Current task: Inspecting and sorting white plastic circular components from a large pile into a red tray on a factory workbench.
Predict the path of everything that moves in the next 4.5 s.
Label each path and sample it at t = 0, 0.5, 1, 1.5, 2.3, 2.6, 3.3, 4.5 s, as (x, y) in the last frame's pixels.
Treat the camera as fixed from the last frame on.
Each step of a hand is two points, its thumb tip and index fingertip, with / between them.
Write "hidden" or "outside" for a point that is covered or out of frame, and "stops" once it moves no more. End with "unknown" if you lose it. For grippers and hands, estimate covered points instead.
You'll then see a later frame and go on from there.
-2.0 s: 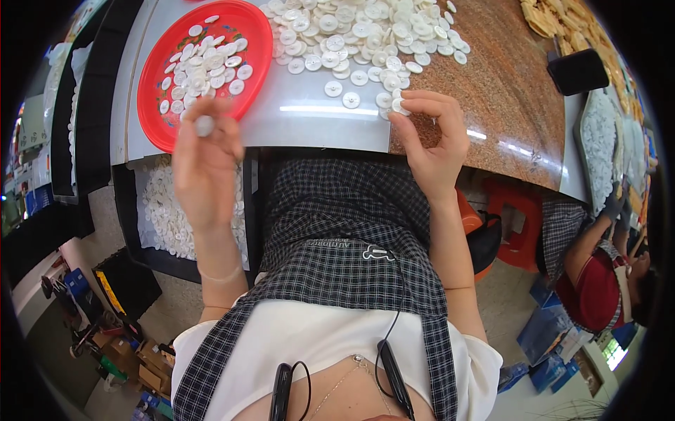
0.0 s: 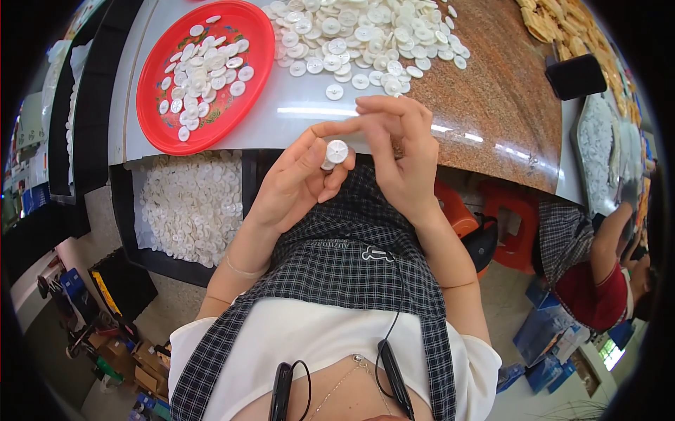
white plastic disc: (336, 152) (314, 145) hidden hidden hidden hidden hidden hidden
white plastic disc: (334, 92) (348, 125) (361, 161) (356, 159) hidden hidden hidden hidden
white plastic disc: hidden hidden (386, 116) (385, 127) (374, 158) (367, 157) hidden hidden
white plastic disc: hidden (384, 106) (384, 106) (384, 106) (384, 106) (383, 125) (381, 154) hidden
white plastic disc: hidden (399, 101) (399, 101) (399, 101) (399, 101) (399, 101) (399, 101) (384, 119)
left hand: (314, 137)/(345, 134) (289, 131)/(328, 130) (344, 147)/(359, 152) (335, 145)/(364, 140) (355, 148)/(367, 159) (349, 147)/(360, 156) (356, 140)/(369, 156) (192, 85)/(193, 66)
right hand: (361, 128)/(360, 107) (350, 154)/(345, 127) (371, 145)/(388, 121) (383, 151)/(391, 138) (388, 146)/(399, 133) (393, 136)/(396, 125) (391, 152)/(404, 130) (385, 129)/(399, 115)

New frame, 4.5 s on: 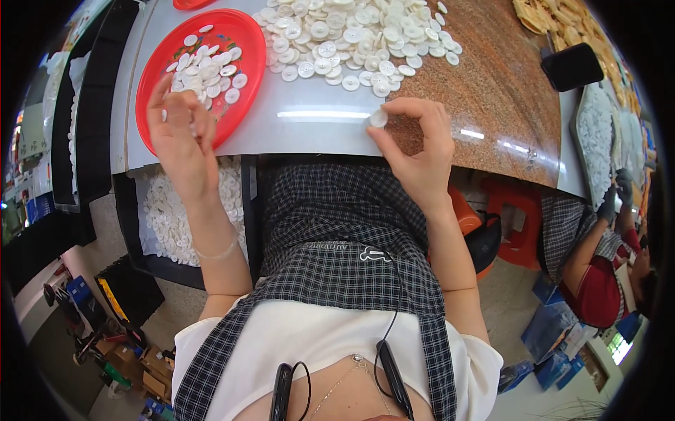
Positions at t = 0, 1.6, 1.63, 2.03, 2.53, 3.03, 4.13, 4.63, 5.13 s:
white plastic disc: hidden (390, 104) (391, 104) (368, 145) (357, 152) (330, 157) hidden hidden hidden
white plastic disc: hidden (376, 103) (376, 103) (376, 103) (378, 126) (379, 150) hidden hidden hidden
white plastic disc: hidden hidden hidden (404, 103) (404, 103) (404, 103) (385, 147) (361, 147) (353, 151)
white plastic disc: hidden (371, 91) (371, 91) (371, 91) (371, 91) (371, 91) (371, 91) (371, 91) (369, 110)
left hand: (186, 93)/(187, 75) (340, 139)/(349, 131) (342, 139)/(352, 133) (365, 152)/(366, 132) (359, 169)/(360, 138) (352, 160)/(346, 144) (351, 160)/(342, 129) (373, 166)/(363, 135) (367, 171)/(351, 139)
right hand: (380, 129)/(393, 114) (389, 112)/(398, 90) (389, 112)/(400, 89) (370, 151)/(387, 129) (378, 141)/(376, 115) (384, 150)/(395, 117) (388, 152)/(392, 133) (378, 147)/(394, 113) (375, 123)/(368, 109)

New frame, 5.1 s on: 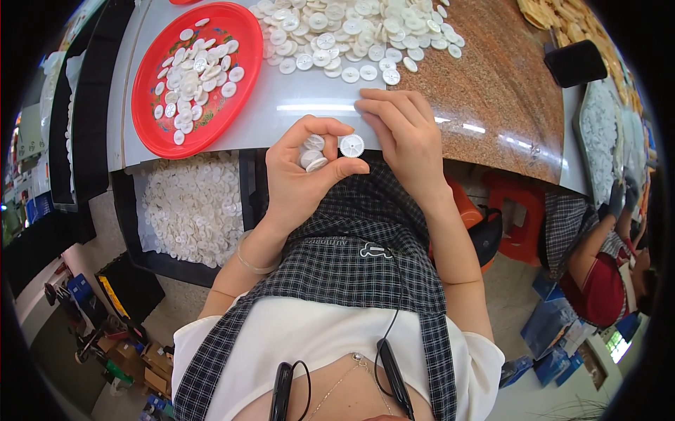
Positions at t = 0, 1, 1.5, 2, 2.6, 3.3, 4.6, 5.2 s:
white plastic disc: (367, 104) (362, 145) (356, 140) hidden hidden hidden hidden hidden
white plastic disc: (390, 76) (390, 76) (390, 76) (378, 84) (351, 140) (350, 136) hidden hidden
white plastic disc: hidden hidden hidden hidden hidden (410, 135) (376, 155) (367, 151)
left hand: (366, 165)/(349, 133) (338, 131)/(385, 151) (342, 138)/(374, 138) (318, 119)/(343, 138) (330, 135)/(374, 148) (331, 131)/(372, 146) (384, 171)/(376, 138) (374, 167)/(375, 142)
right hand: (373, 117)/(366, 102) (362, 161)/(399, 87) (392, 125)/(431, 65) (382, 98)/(392, 81) (401, 73)/(429, 29) (394, 150)/(420, 101) (391, 156)/(406, 140) (422, 138)/(430, 127)

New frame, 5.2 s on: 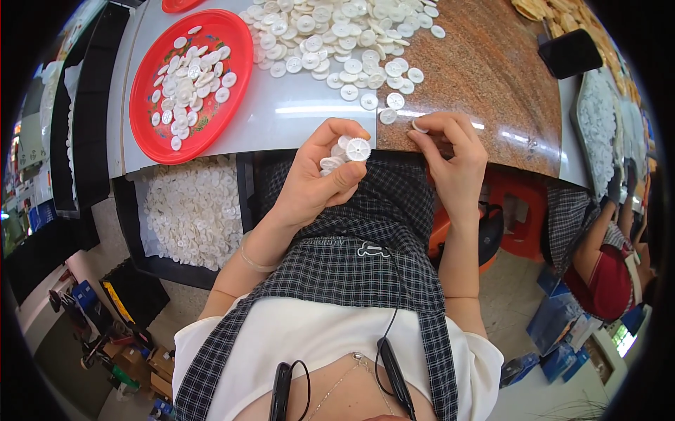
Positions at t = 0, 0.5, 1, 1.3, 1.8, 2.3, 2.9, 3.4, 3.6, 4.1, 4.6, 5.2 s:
white plastic disc: (419, 126) (369, 160) (356, 159) (353, 161) hidden hidden hidden hidden hidden hidden hidden hidden
white plastic disc: (388, 116) (388, 116) (383, 115) (385, 114) (374, 155) (361, 161) (349, 153) hidden hidden hidden hidden hidden
white plastic disc: (368, 101) (368, 101) (368, 101) (368, 101) (368, 101) (368, 101) (368, 101) (372, 144) (371, 144) (360, 151) (358, 150) hidden
white plastic disc: (395, 101) (395, 101) (395, 101) (395, 101) (395, 101) (395, 101) (395, 101) (395, 101) (395, 101) (403, 93) (387, 112) (375, 143)
left hand: (366, 165)/(367, 141) (361, 161)/(384, 154) (345, 169)/(369, 152) (345, 172)/(368, 150) (345, 160)/(352, 151) (340, 151)/(381, 170) (338, 139)/(367, 156) (322, 129)/(337, 150) (357, 152)/(365, 134) (364, 169)/(365, 139) (362, 167)/(361, 137) (345, 139)/(368, 146)
right hand: (416, 134)/(424, 124) (373, 178)/(384, 168) (391, 128)/(392, 118) (394, 125)/(399, 119) (369, 167)/(384, 138) (370, 158)/(378, 131) (381, 121)/(387, 101) (374, 158)/(372, 134) (378, 140)/(391, 128) (409, 112)/(415, 99) (398, 120)/(400, 112) (369, 165)/(409, 95)

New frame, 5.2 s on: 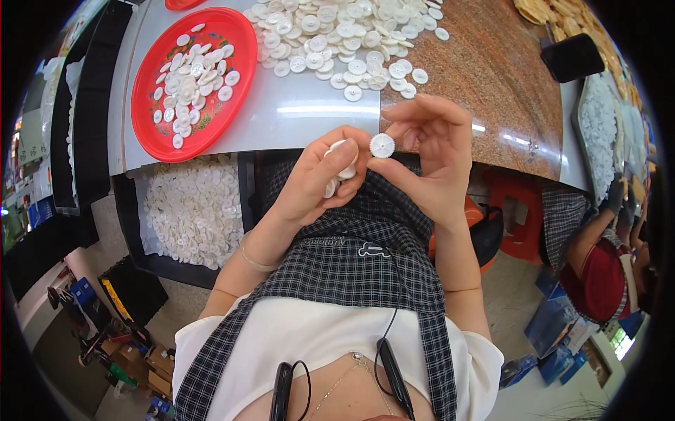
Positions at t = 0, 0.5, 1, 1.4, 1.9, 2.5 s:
white plastic disc: (382, 145) (367, 159) (350, 163) hidden hidden hidden
white plastic disc: (408, 91) (408, 91) (408, 91) (408, 91) (378, 122) (340, 162)
left hand: (349, 141)/(371, 147) (346, 146)/(386, 160) (333, 158)/(365, 163) (213, 208)/(206, 197) (292, 205)/(302, 184) (330, 156)/(349, 141)
right hand: (373, 167)/(414, 98) (367, 178)/(402, 101) (386, 164)/(411, 108) (428, 102)/(431, 91) (388, 157)/(395, 134) (361, 158)/(358, 148)

